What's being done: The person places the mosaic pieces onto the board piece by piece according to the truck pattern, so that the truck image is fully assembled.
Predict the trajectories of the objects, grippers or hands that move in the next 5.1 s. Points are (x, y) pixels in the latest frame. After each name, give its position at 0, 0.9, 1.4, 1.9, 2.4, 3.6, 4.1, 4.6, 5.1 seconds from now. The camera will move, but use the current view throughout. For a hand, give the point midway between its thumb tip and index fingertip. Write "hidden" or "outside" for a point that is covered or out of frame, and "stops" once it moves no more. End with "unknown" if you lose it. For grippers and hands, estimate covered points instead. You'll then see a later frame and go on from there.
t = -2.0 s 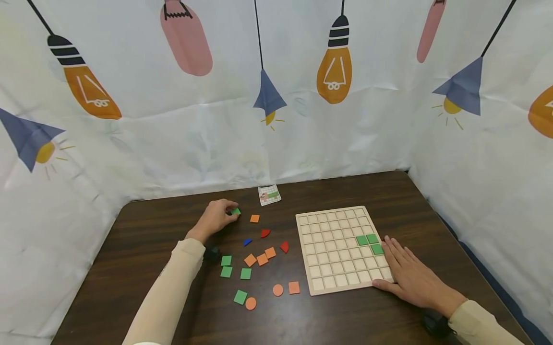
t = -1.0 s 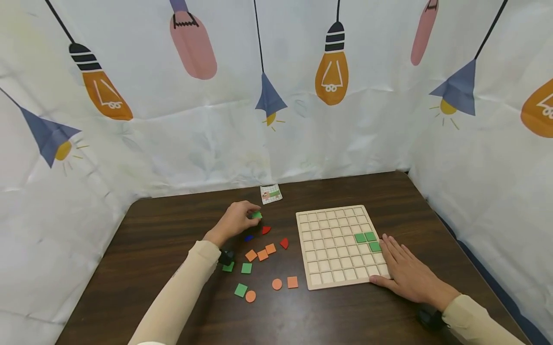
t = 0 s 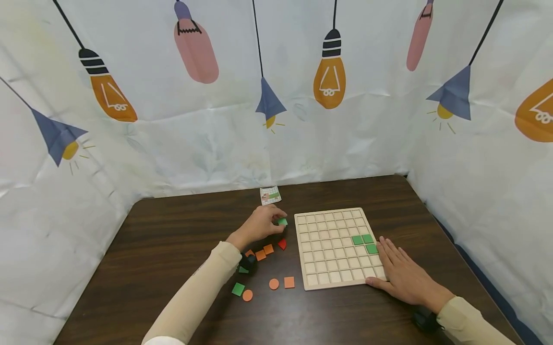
green square tile: (283, 222) (321, 222) (342, 229) (352, 237) (359, 244) (363, 248) stops
left hand: (278, 223) (318, 223) (339, 229) (351, 239) (359, 246) (362, 251) (355, 246) (333, 238) (299, 234)

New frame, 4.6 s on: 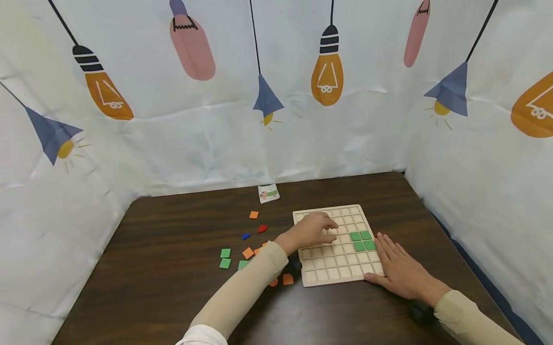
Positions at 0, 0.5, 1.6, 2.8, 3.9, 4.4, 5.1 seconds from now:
green square tile: (226, 253) (226, 253) (226, 253) (222, 251) (226, 247) (237, 241) (264, 234)
left hand: (331, 235) (297, 231) (231, 239) (212, 254) (217, 250) (229, 244) (256, 237)

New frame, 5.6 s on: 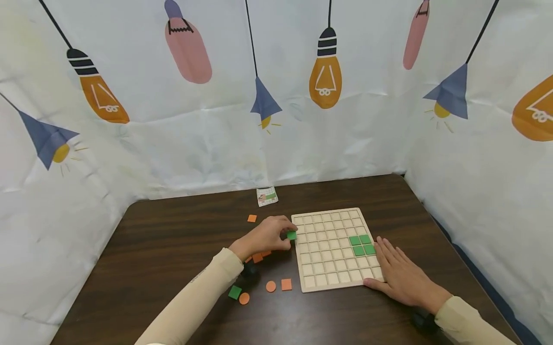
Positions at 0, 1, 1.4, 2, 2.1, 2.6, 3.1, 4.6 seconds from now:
green square tile: (291, 236) (334, 238) (342, 240) stops
left hand: (284, 239) (330, 240) (337, 242) (341, 243) (341, 243) (332, 239) (299, 229) (220, 254)

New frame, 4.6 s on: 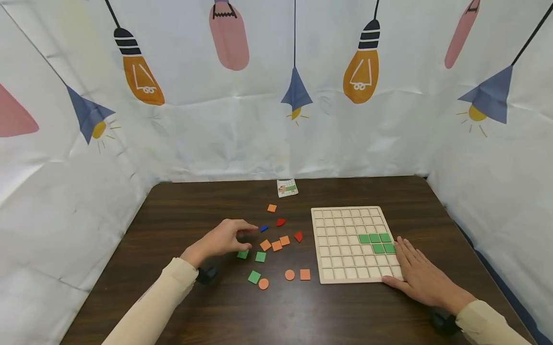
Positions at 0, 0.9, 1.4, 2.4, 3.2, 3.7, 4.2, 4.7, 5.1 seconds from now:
green square tile: (243, 254) (243, 254) (244, 251) (266, 241) (290, 235) (306, 234) (325, 238) (346, 242) (361, 245)
left hand: (244, 241) (234, 257) (236, 254) (259, 243) (284, 237) (301, 236) (321, 238) (342, 243) (357, 246)

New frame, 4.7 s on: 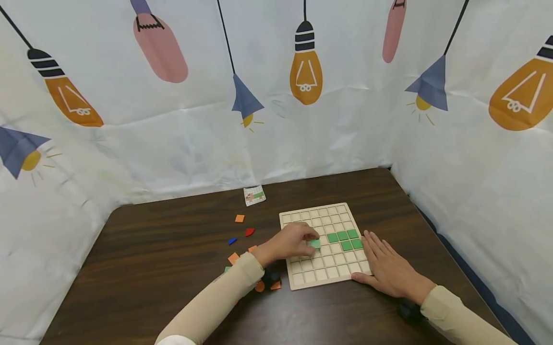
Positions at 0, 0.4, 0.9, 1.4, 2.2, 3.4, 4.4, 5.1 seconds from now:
green square tile: (314, 243) (329, 245) (336, 246) stops
left hand: (309, 247) (324, 248) (331, 250) (333, 251) (316, 244) (254, 245) (218, 267) (216, 278)

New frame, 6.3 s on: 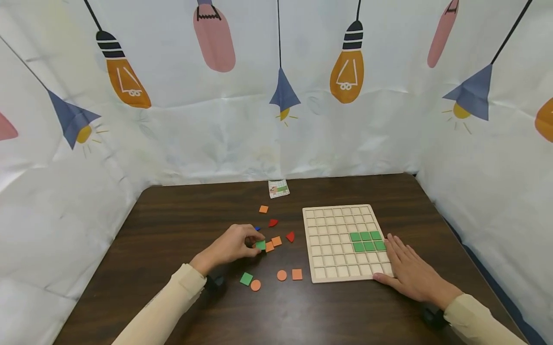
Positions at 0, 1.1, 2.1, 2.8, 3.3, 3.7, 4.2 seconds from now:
green square tile: (260, 245) (302, 241) (336, 236) (345, 237) stops
left hand: (253, 249) (296, 244) (332, 238) (341, 240) (342, 240) (341, 240) (328, 235)

